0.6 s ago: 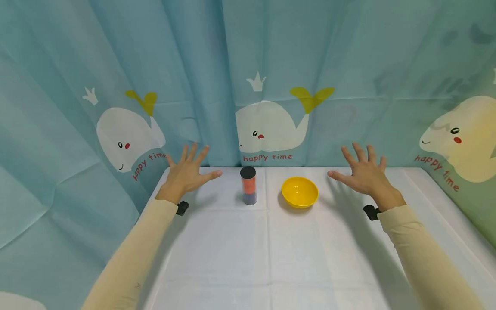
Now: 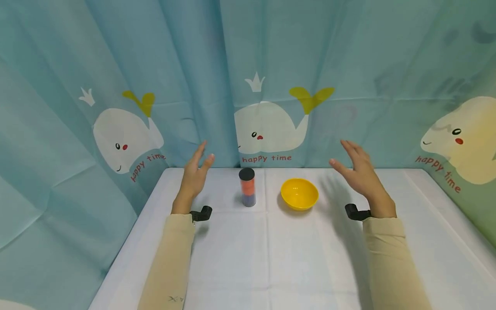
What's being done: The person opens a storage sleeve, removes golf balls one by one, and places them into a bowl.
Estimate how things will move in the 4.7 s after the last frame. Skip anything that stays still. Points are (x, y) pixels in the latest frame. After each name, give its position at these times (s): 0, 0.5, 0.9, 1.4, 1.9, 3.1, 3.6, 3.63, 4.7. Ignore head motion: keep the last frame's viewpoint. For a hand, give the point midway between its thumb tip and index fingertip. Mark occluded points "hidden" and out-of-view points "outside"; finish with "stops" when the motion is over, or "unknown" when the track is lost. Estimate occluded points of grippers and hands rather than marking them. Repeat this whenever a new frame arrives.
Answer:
clear plastic storage tube: (248, 189) (248, 189) (248, 189) (248, 189) (248, 189) (258, 182) stops
black tube cap: (246, 174) (246, 174) (246, 174) (246, 174) (246, 174) (270, 172) (278, 175) (278, 175) (281, 173)
orange golf ball: (247, 183) (247, 183) (247, 183) (247, 183) (247, 183) (263, 178) (269, 179) stops
orange golf ball: (248, 191) (248, 191) (248, 191) (248, 191) (248, 191) (255, 184) stops
blue golf ball: (249, 200) (249, 200) (249, 200) (249, 200) (248, 200) (246, 188) stops
left hand: (209, 148) (222, 162) (231, 178) (248, 192) (252, 193) (260, 187) stops
right hand: (338, 151) (332, 158) (327, 160) (318, 160) (300, 167) (282, 174) (277, 174) stops

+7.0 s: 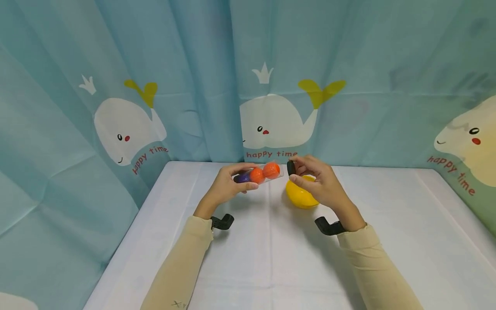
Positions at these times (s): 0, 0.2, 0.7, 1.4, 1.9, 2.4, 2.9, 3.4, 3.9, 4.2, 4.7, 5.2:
clear plastic storage tube: (260, 175) (258, 173) (252, 171) (248, 168) (246, 166) (245, 166) (245, 167) (245, 167) (246, 167) (248, 169) (252, 170) (256, 174)
black tube cap: (291, 169) (289, 170) (285, 175) (278, 182) (271, 188) (263, 198) (257, 206) (253, 211) stops
orange golf ball: (272, 171) (269, 168) (265, 166) (260, 164) (258, 162) (257, 161) (257, 162) (257, 163) (258, 164) (259, 165) (265, 168) (270, 173)
orange golf ball: (257, 176) (255, 174) (250, 172) (245, 170) (243, 168) (242, 167) (242, 167) (243, 168) (244, 169) (245, 170) (249, 171) (254, 174)
blue golf ball: (244, 178) (242, 176) (238, 173) (233, 172) (231, 171) (230, 170) (230, 170) (231, 170) (231, 171) (232, 171) (236, 172) (239, 174)
left hand: (259, 177) (257, 176) (252, 173) (247, 171) (245, 169) (243, 168) (244, 168) (244, 169) (245, 170) (246, 171) (249, 174) (254, 177)
right hand: (290, 170) (288, 172) (284, 177) (279, 185) (270, 192) (263, 200) (262, 205) (263, 209) (263, 206) (267, 195) (281, 180) (289, 176)

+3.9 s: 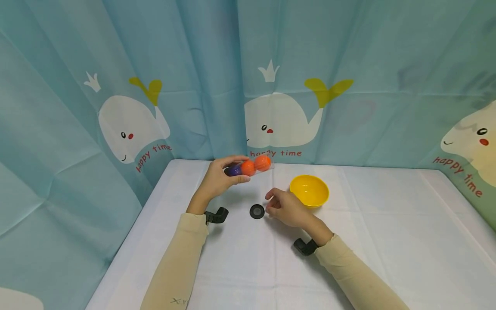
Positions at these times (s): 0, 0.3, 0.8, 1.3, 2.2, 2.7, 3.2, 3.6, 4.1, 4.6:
clear plastic storage tube: (250, 166) (252, 168) (256, 170) (260, 173) (265, 177) (266, 177) (266, 176) (264, 175) stops
orange golf ball: (263, 163) (264, 164) (269, 167) (275, 172) (281, 177) (282, 177) (295, 178) stops
orange golf ball: (248, 168) (249, 169) (254, 170) (258, 173) (264, 177) (266, 177) (277, 176) (279, 175) (277, 174) (269, 173)
blue golf ball: (235, 170) (236, 170) (240, 171) (244, 173) (249, 176) (250, 176) (261, 175) (263, 174) (261, 174) (253, 173)
left hand: (249, 169) (251, 170) (254, 173) (259, 176) (265, 180) (265, 180) (263, 178) stops
right hand: (266, 206) (271, 195) (286, 180) (293, 176) (290, 179) (291, 180) (290, 182) (291, 181) stops

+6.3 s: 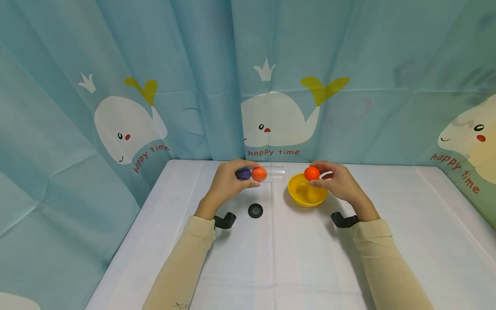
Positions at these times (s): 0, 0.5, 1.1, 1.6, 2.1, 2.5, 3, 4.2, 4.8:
orange golf ball: (312, 173) (313, 177) (310, 182) (309, 184) (306, 191) (300, 192) stops
orange golf ball: (259, 174) (259, 173) (259, 174) (259, 174) (259, 174) (259, 175) (260, 175) (291, 177) (293, 176)
blue golf ball: (244, 174) (243, 173) (243, 174) (244, 174) (244, 175) (244, 175) (244, 175) (274, 173) (277, 172)
right hand: (310, 175) (311, 178) (309, 183) (309, 186) (309, 185) (312, 180) (311, 175) (287, 180) (290, 179)

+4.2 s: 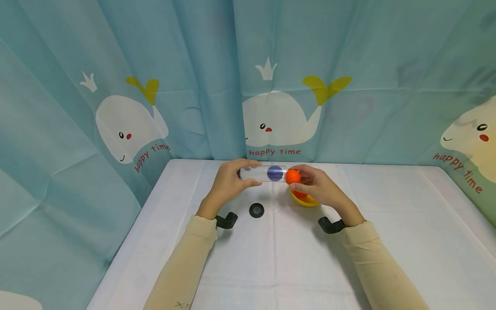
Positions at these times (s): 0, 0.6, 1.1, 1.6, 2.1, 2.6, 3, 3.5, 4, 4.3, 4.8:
orange golf ball: (293, 177) (294, 175) (296, 176) (300, 174) (309, 171) (314, 171) (315, 172) (317, 175) (317, 179) (315, 182) (315, 184)
right hand: (289, 180) (292, 178) (293, 178) (297, 176) (307, 173) (312, 172) (314, 173) (316, 175) (315, 180) (314, 183) (315, 184)

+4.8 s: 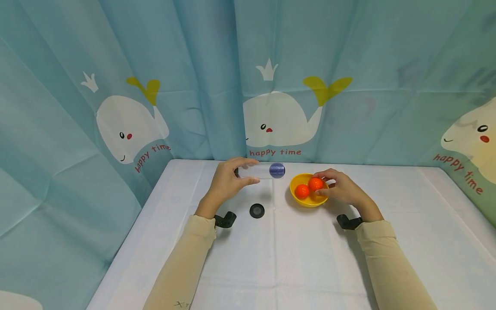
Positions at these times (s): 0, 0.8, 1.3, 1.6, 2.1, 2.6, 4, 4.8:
blue golf ball: (277, 171) (277, 171) (279, 170) (280, 171) (281, 173) (283, 174) (294, 176) (300, 174)
right hand: (315, 185) (317, 179) (314, 176) (310, 175) (294, 176) (289, 176) (289, 178) (296, 176)

